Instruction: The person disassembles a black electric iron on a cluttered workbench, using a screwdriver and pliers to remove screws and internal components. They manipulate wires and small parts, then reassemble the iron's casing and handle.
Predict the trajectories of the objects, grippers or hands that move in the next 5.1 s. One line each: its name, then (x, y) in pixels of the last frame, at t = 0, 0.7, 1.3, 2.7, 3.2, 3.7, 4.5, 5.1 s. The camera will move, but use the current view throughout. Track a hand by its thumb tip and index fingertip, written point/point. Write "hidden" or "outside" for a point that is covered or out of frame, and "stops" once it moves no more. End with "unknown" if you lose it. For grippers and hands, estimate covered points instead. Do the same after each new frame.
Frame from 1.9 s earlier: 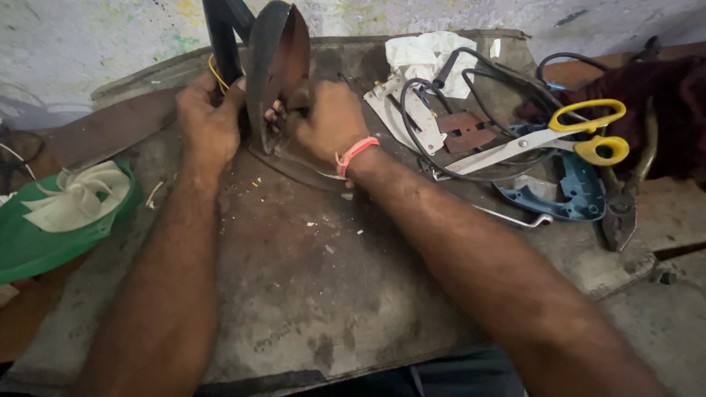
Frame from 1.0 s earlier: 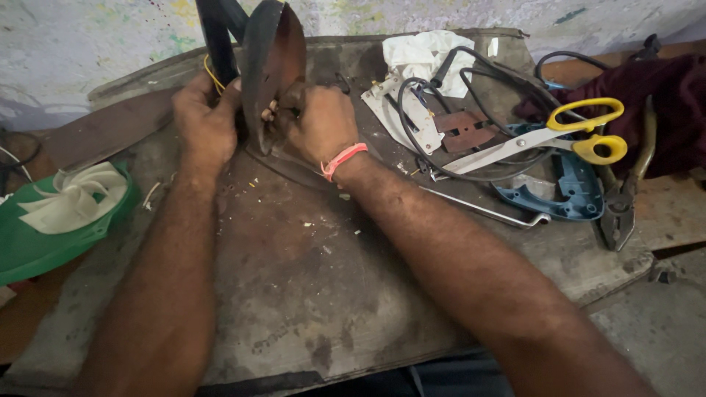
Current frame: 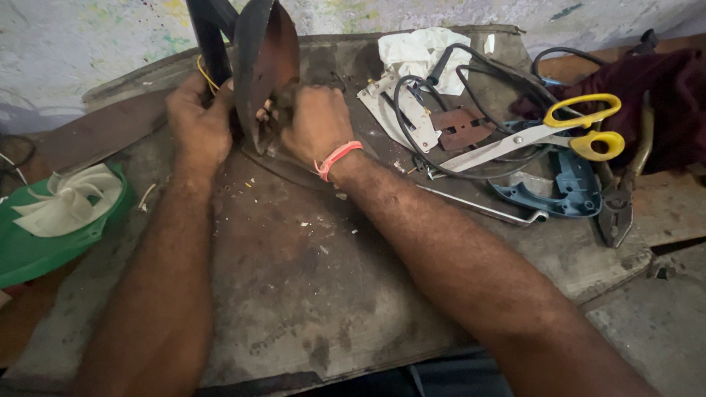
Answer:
right hand: (285, 114)/(282, 105) (286, 120)/(284, 110) (281, 109)/(278, 91) (275, 111)/(274, 100) (270, 112)/(278, 102) (281, 119)/(282, 104) (274, 109)/(276, 99) (272, 111)/(281, 101)

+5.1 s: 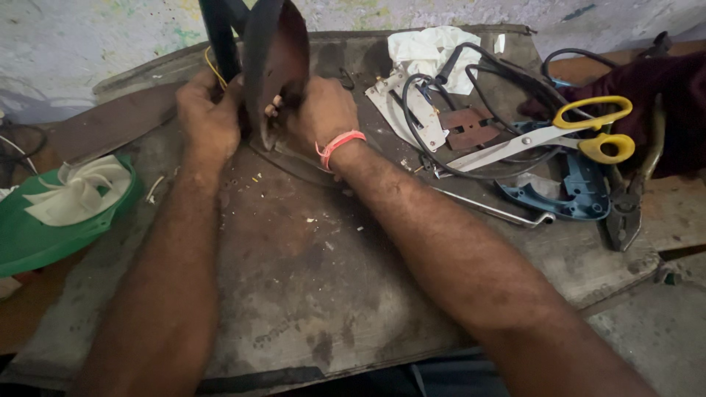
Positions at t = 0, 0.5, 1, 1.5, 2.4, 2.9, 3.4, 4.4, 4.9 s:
black electric iron with opened rusty casing: (272, 73) (269, 79) (268, 87) (256, 78) (251, 73) stops
left hand: (242, 78)/(240, 72) (239, 83)/(238, 73) (235, 87)/(220, 75) (225, 83)/(217, 69) (228, 79)/(216, 59) (226, 79)/(221, 65) stops
right hand: (280, 109)/(290, 99) (287, 103)/(284, 105) (281, 122)/(278, 111) (261, 106)/(273, 100) (291, 99)/(290, 86) (271, 99)/(268, 88) (262, 107)/(268, 93) (269, 101)/(271, 99) (269, 105)/(272, 99)

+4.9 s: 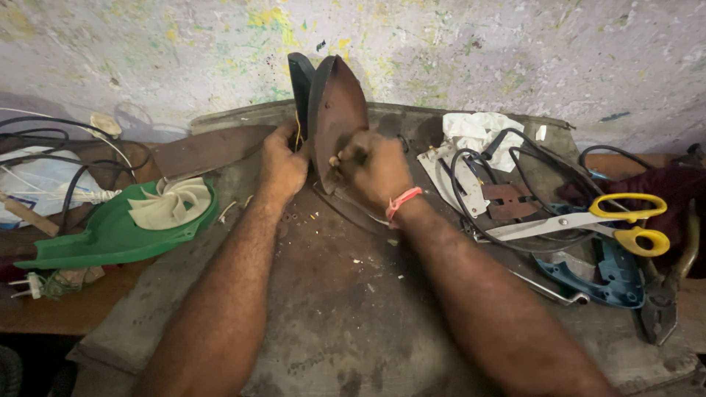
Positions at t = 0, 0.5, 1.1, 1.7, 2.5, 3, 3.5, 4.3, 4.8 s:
right hand: (344, 161)/(348, 157) (374, 149)/(369, 144) (338, 162)/(346, 154) (340, 161)/(349, 160) (344, 160)/(341, 155) (360, 157)/(357, 147) (362, 174)/(348, 168) stops

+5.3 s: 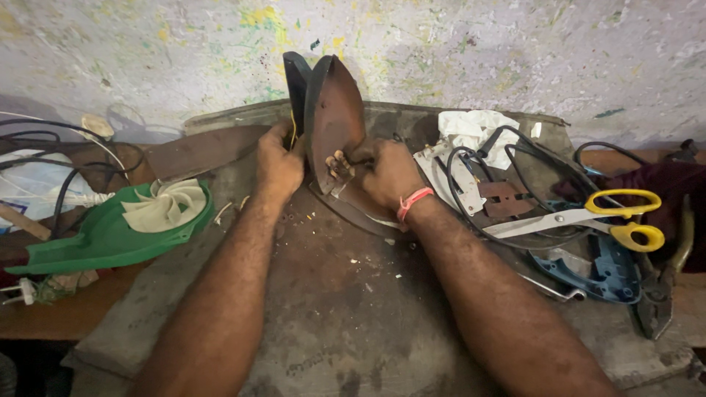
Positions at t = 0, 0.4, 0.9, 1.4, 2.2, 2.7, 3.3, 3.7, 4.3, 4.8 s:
yellow-handled scissors: (580, 216) (580, 216) (580, 216) (580, 216) (580, 216) (588, 215) (641, 158) (587, 203) (563, 210) (563, 210)
right hand: (361, 169)/(351, 160) (357, 177)/(344, 169) (343, 172)/(335, 170) (350, 177)/(338, 172) (548, 184)/(541, 161) (631, 230)/(625, 198) (672, 176)/(697, 150) (581, 192)/(601, 185) (591, 138)/(608, 127) (450, 201)/(435, 189)

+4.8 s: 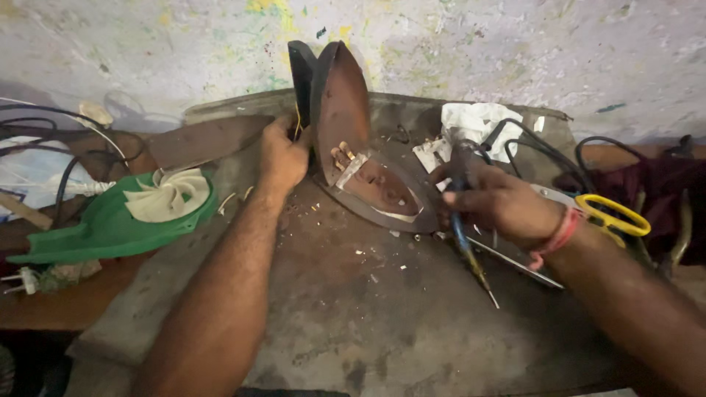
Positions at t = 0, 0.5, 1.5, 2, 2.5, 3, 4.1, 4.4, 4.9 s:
blue-handled pliers: (459, 185) (423, 190) (390, 157) (393, 157) (407, 187) (477, 185) (477, 194) stops
yellow translucent screwdriver: (471, 261) (471, 261) (471, 261) (471, 261) (471, 261) (471, 261) (375, 142) stops
right hand: (452, 196)/(436, 184) (438, 208)/(420, 180) (410, 186)/(418, 169) (415, 184)/(420, 172) (441, 216)/(429, 186) (484, 227)/(501, 208) (367, 150)/(381, 121) stops

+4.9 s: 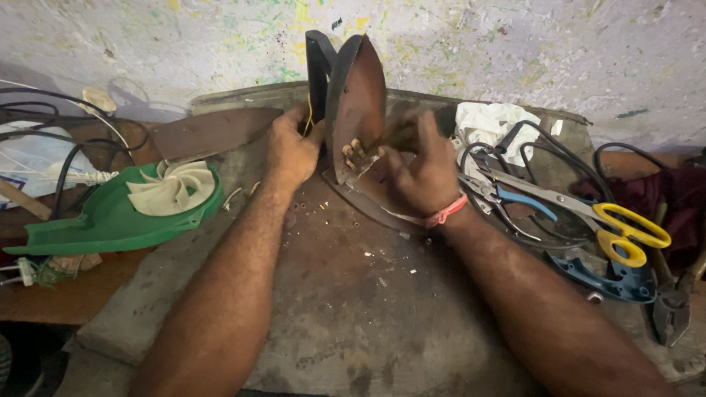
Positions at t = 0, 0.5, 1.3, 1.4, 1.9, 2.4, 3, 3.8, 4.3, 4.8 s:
yellow translucent screwdriver: (394, 136) (391, 137) (398, 132) (399, 133) (410, 130) (414, 252) (404, 258) stops
right hand: (384, 144)/(400, 117) (380, 153)/(388, 128) (385, 143)/(404, 120) (388, 143)/(406, 121) (397, 134)/(415, 113) (401, 254)/(386, 216) (372, 157)/(366, 147) (361, 150)/(358, 142) (367, 145)/(372, 140) (364, 152)/(359, 141)

